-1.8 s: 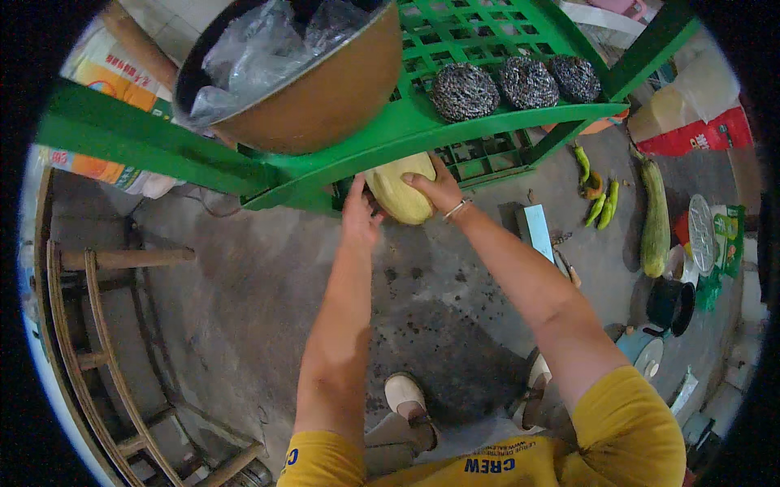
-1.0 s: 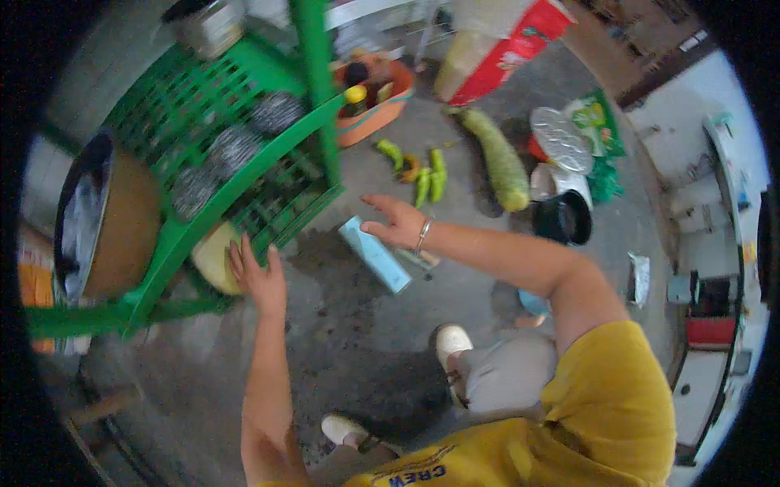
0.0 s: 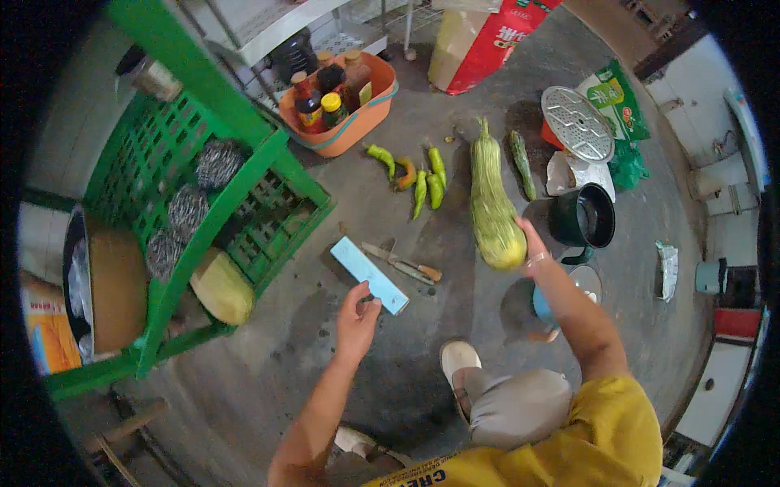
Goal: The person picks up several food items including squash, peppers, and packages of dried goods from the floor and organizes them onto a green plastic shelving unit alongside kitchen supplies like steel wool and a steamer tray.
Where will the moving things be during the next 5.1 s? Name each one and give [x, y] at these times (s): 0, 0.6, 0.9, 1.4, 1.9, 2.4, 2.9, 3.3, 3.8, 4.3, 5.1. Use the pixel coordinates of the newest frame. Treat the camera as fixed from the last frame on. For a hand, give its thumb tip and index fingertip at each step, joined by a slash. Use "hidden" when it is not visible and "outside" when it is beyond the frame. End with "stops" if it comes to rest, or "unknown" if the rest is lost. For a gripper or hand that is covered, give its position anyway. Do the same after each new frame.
pale yellow squash: [222, 287] [222, 287] [224, 282] [238, 292] [216, 285] [214, 297] stops
long green striped squash: [494, 205] [342, 320] [273, 260] [260, 262] [246, 258] stops
green cucumber: [522, 164] [522, 164] [522, 164] [522, 164] [522, 164] [513, 161] [479, 185] [275, 290] [227, 283] stops
left hand: [377, 303]/[365, 284] [385, 358]/[377, 339] [246, 295]/[212, 296] [233, 291]/[206, 294] [240, 295]/[208, 288] [321, 317]/[297, 296] [334, 305]/[313, 287] [300, 293]/[297, 285] [228, 284]/[217, 286] [235, 295]/[225, 286] [306, 311]/[298, 297]
right hand: [514, 219]/[494, 224] [401, 324]/[388, 311] [276, 254]/[291, 236] [245, 257]/[270, 216] [334, 247]/[333, 220] [522, 191]/[529, 187] [497, 206]/[494, 208] [317, 313]/[312, 284] [369, 324]/[370, 314] [376, 316]/[378, 309] [421, 246]/[420, 248]

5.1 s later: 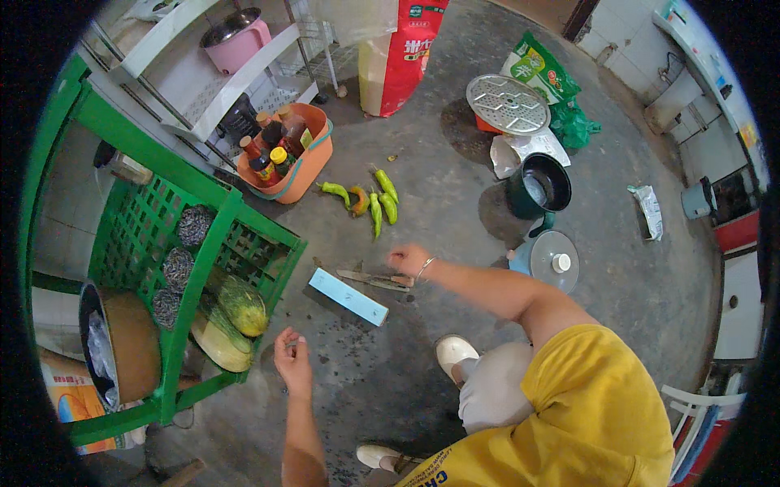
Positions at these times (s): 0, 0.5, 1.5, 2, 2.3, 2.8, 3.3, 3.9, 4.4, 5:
silvery white food pouch: [526, 151] [526, 151] [526, 154] [451, 184] [321, 296] [304, 341] [308, 340] [297, 354] [326, 289] [317, 331]
left hand: [301, 337]/[292, 327] [295, 333]/[288, 326] [307, 332]/[301, 325] [337, 311]/[324, 290] [301, 326]/[275, 294] [295, 355]/[273, 333] [294, 349]/[273, 322] [273, 357]/[260, 335] [333, 365]/[305, 335] [351, 356]/[337, 336]
right hand: [393, 258]/[394, 260] [456, 215]/[458, 211] [512, 180]/[517, 179] [483, 164]/[483, 159] [353, 251]/[350, 247] [310, 314]/[305, 308] [367, 366]/[344, 355] [364, 350]/[338, 347] [337, 329]/[333, 306] [331, 330]/[318, 326]

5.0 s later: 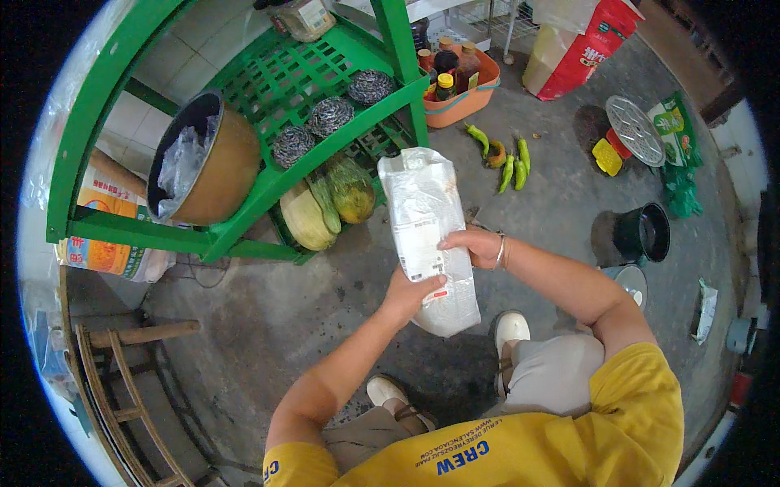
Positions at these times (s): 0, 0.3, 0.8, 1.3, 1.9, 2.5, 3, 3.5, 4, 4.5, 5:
silvery white food pouch: [427, 239] [407, 214] [404, 178] [389, 156] [386, 162] [386, 156] stops
left hand: [443, 277]/[435, 256] [428, 243]/[416, 227] [403, 177]/[387, 174] [404, 181]/[381, 173] [343, 242]/[322, 221] [267, 224]/[266, 216] [246, 206]/[270, 207] [249, 207]/[269, 211] [243, 216]/[274, 209] [348, 215]/[372, 220] [381, 233]/[400, 241]
right hand: [441, 244]/[423, 238] [441, 221]/[443, 210] [436, 194]/[433, 191] [394, 176]/[404, 159] [416, 209]/[402, 182] [426, 225]/[413, 203] [414, 202]/[407, 182] [459, 190]/[456, 173] [612, 167]/[615, 159] [639, 162]/[631, 166] [636, 159]/[634, 162]

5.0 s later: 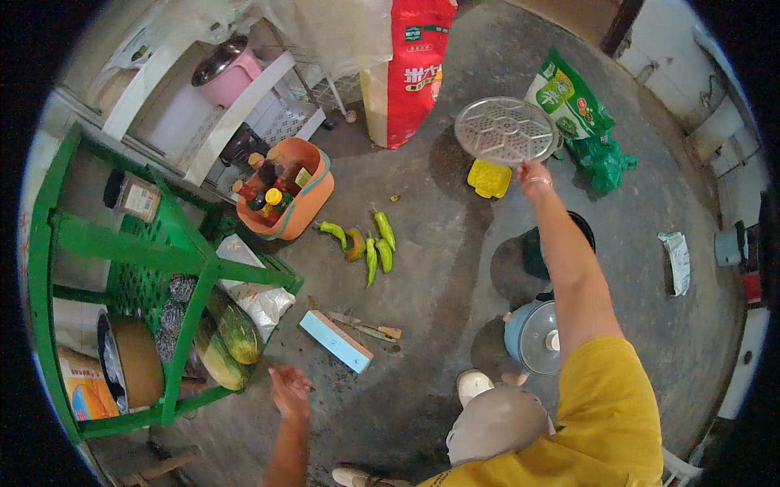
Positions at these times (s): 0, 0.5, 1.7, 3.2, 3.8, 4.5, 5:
round perforated metal steamer tray: [506, 131] [365, 224] [315, 368] [280, 389] [277, 383] [273, 389] [284, 390]
left hand: [270, 368]/[290, 367] [291, 339]/[296, 330] [290, 392]/[294, 387] [248, 398]/[257, 401] [257, 404]/[266, 403] [266, 416]/[269, 414] [282, 417]/[286, 416]
right hand: [527, 160]/[527, 165] [453, 242]/[458, 250] [401, 318]/[402, 324] [356, 349]/[355, 353] [352, 344]/[352, 349] [346, 354]/[355, 357] [352, 356]/[355, 359]

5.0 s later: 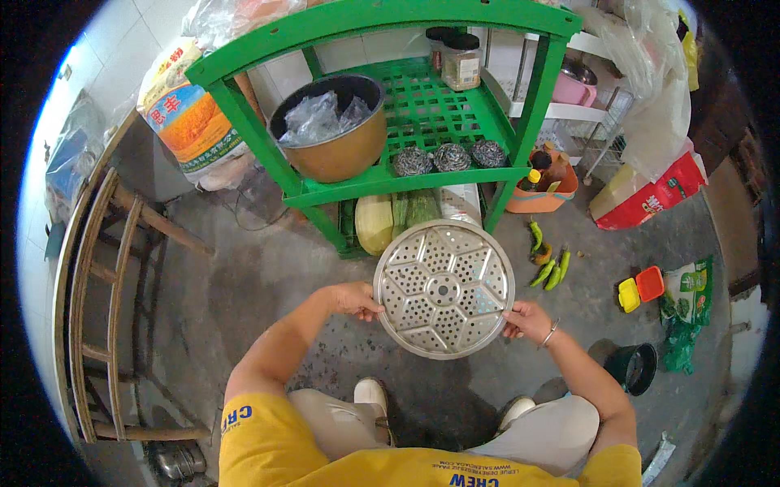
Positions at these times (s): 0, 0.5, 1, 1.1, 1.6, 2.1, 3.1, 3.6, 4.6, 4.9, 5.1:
round perforated metal steamer tray: [444, 290] [406, 244] [394, 218] [391, 214] [393, 239] [379, 240] [347, 279] [353, 274] [347, 253] [377, 227] [387, 231]
left hand: [382, 308]/[383, 310] [355, 273]/[354, 274] [348, 247]/[347, 250] [346, 246]/[344, 250] [349, 267]/[347, 269] [345, 280]/[346, 279] [336, 329]/[338, 325] [349, 327]/[351, 322] [346, 291]/[346, 295] [383, 256]/[376, 258] [398, 250]/[388, 247]
right hand: [503, 314]/[499, 319] [495, 308]/[489, 311] [487, 311]/[478, 314] [491, 312]/[482, 315] [516, 292]/[509, 294] [479, 299]/[478, 297] [475, 175]/[470, 183] [501, 196]/[492, 205] [489, 277]/[487, 279] [488, 292]/[486, 293] [495, 294]/[493, 296]

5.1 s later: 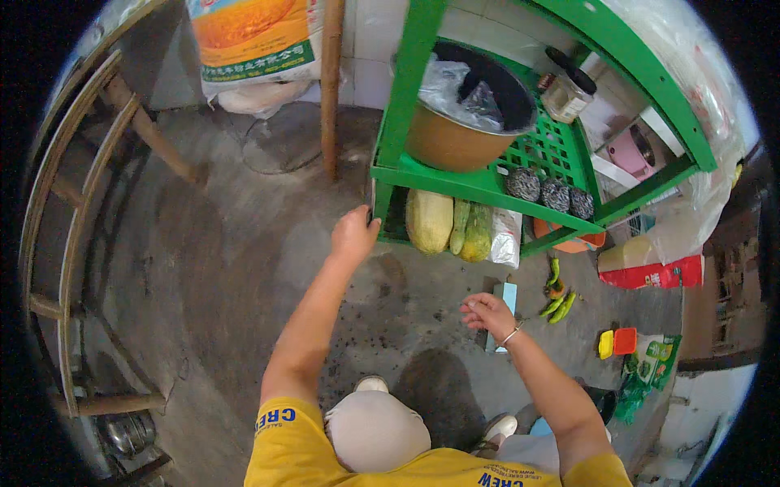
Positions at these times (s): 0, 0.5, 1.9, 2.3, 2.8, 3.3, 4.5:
round perforated metal steamer tray: [372, 195] [363, 199] hidden hidden hidden hidden [352, 198]
green and white tea bag: [656, 359] [656, 359] [656, 359] [659, 357] [649, 364] [575, 298] [542, 313]
left hand: [379, 222]/[367, 214] [361, 214]/[347, 196] [483, 288]/[504, 262] [518, 303]/[533, 280] [604, 314]/[629, 295] [571, 281]/[567, 275] [532, 309]/[522, 311]
right hand: [470, 301]/[466, 301] [489, 292]/[483, 291] [641, 375]/[648, 388] [651, 374]/[653, 372] [662, 352]/[668, 347] [636, 298]/[651, 288] [543, 317]/[537, 331]

